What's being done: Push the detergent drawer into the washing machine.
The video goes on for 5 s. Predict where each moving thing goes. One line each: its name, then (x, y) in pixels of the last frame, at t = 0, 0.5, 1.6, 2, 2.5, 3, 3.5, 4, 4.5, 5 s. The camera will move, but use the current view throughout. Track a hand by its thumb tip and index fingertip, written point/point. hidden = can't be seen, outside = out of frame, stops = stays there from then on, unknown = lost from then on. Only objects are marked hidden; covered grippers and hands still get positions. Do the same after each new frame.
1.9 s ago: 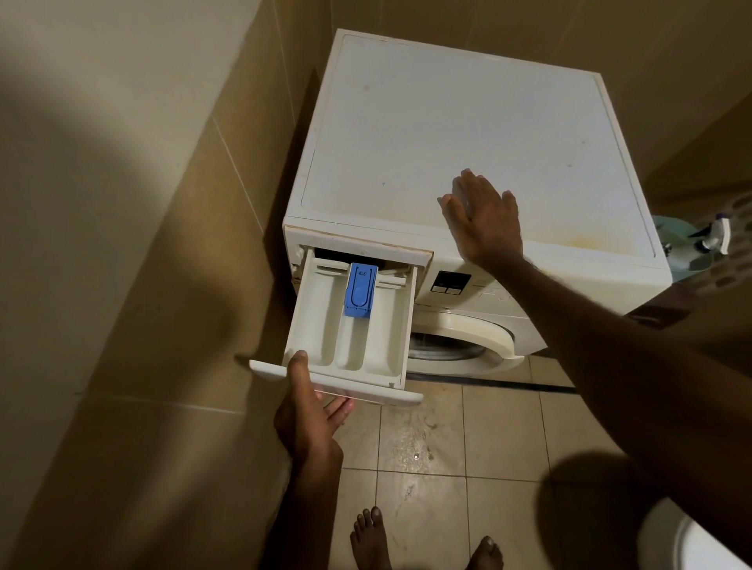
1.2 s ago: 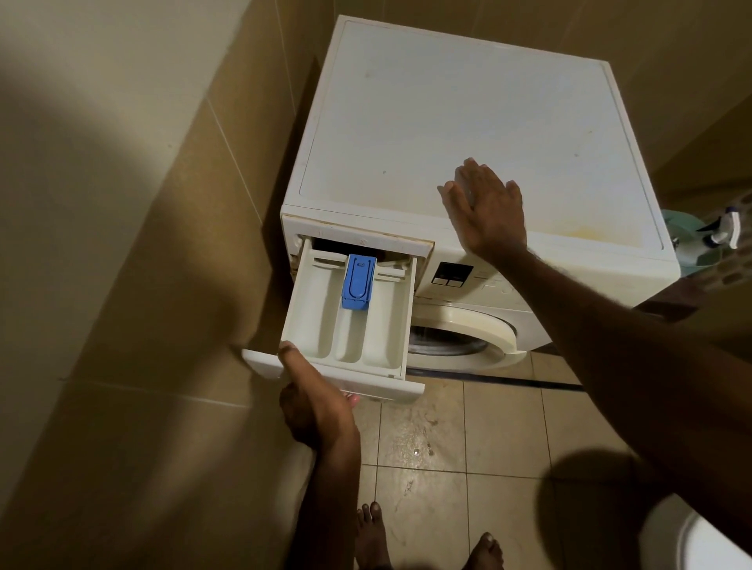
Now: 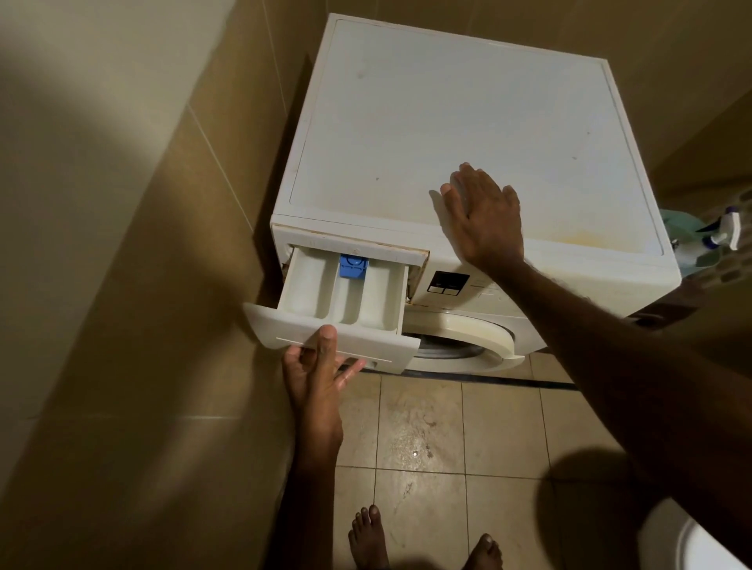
white detergent drawer with blue insert: (340, 309) (345, 277) (354, 271) (351, 269) (342, 305) (341, 313) (350, 269) (351, 270) (350, 269) (338, 313)
left hand: (327, 335)/(317, 331) (350, 261)/(339, 266) (350, 252)/(345, 258) (352, 252)/(348, 256) (338, 331)/(330, 326) (334, 345)/(330, 335) (352, 250)/(348, 255) (351, 253)/(347, 257) (352, 255)/(345, 254) (334, 344)/(324, 338)

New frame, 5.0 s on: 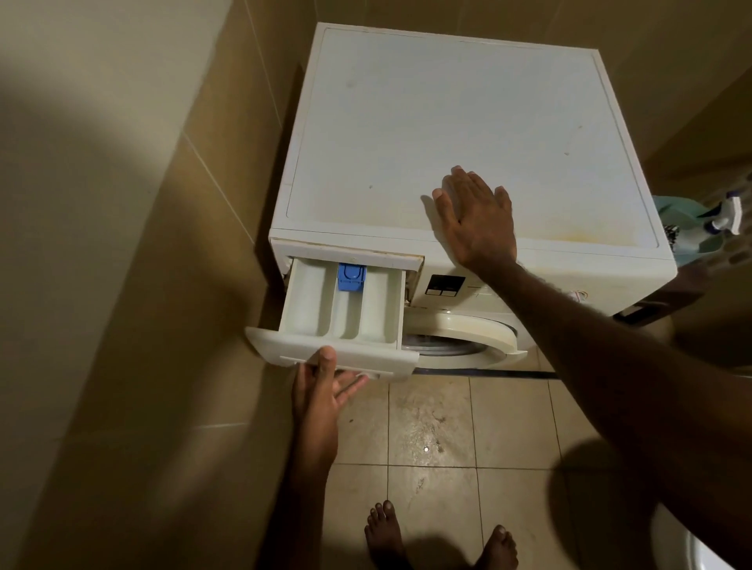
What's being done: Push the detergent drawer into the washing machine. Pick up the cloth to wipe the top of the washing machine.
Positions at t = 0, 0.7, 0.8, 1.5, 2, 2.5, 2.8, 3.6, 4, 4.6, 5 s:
white detergent drawer with blue insert: (340, 320) (350, 277) stops
checkered cloth: (672, 235) (672, 235) (672, 235) (672, 235) (672, 235) (672, 235) (672, 235) (681, 204) (747, 242) outside outside
left hand: (335, 352)/(327, 344) (349, 266)/(342, 266) (350, 259)/(346, 262) (432, 265)/(411, 246) (671, 255)/(645, 217) outside/(739, 229) (735, 232)/(702, 219) (686, 207)/(663, 204) (746, 211)/(731, 201) outside (544, 199)/(551, 199)
right hand: (445, 192)/(455, 178) (445, 193)/(453, 183) (445, 193)/(453, 183) (493, 243)/(507, 216) (688, 253)/(690, 233) outside (749, 255)/(741, 252) (738, 246)/(729, 242) outside outside outside

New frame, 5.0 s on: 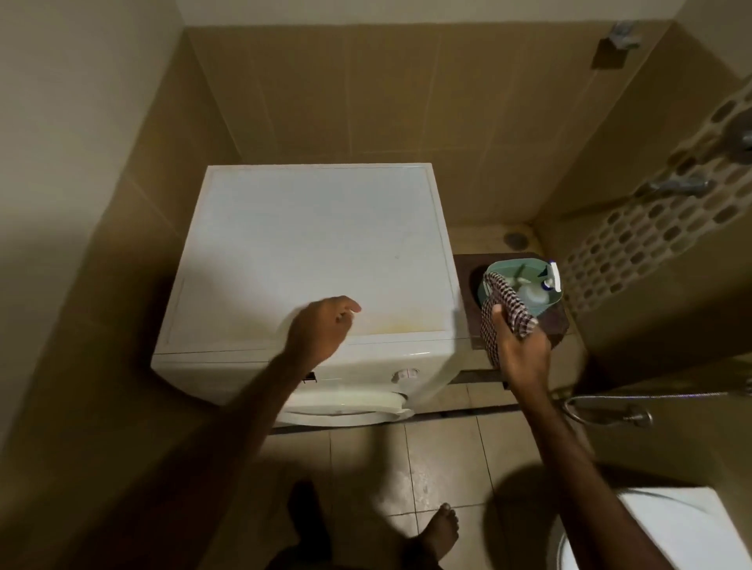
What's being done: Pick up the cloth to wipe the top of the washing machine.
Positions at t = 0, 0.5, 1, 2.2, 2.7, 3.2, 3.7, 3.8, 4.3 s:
checkered cloth: (504, 313) (431, 314) (311, 347) (369, 345) (436, 285) (356, 345) (421, 331) (352, 342) (197, 328)
left hand: (347, 314)/(357, 311) (261, 297)/(275, 286) (261, 298)/(275, 283) (260, 301)/(276, 285) (261, 299)/(277, 286) (261, 299)/(276, 286) (261, 305)/(273, 288) (254, 307)/(263, 291) (144, 328)/(145, 316)
right hand: (500, 308)/(510, 307) (406, 323)/(446, 307) (276, 363)/(298, 333) (334, 362)/(355, 330) (418, 293)/(444, 276) (319, 361)/(345, 330) (379, 342)/(404, 323) (316, 356)/(340, 329) (150, 372)/(154, 336)

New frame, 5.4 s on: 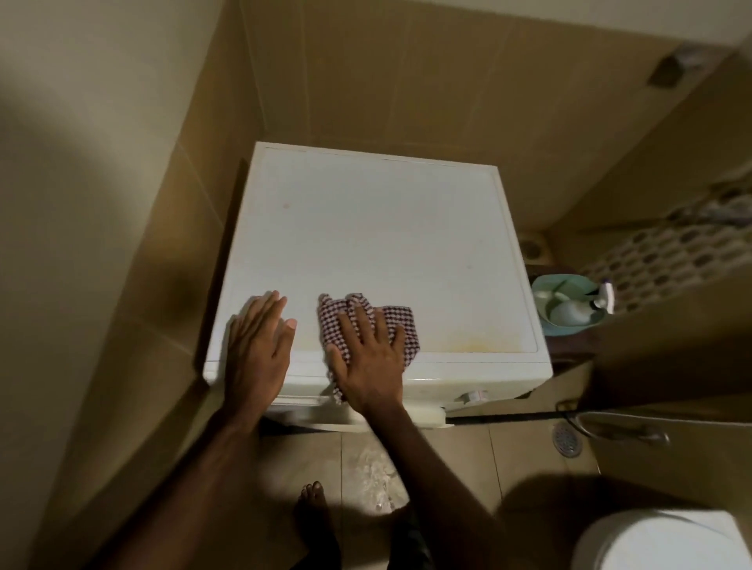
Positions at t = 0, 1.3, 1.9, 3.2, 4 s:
checkered cloth: (368, 334) (522, 367) (526, 348) (442, 360) (531, 348)
left hand: (287, 324)/(281, 301) (429, 320)/(438, 303) (390, 315)/(401, 299) (358, 324)/(378, 311) (501, 336)/(507, 323)
right hand: (334, 343)/(347, 314) (498, 363)/(532, 365) (504, 340)/(534, 341) (413, 394)/(422, 349) (542, 323)/(562, 323)

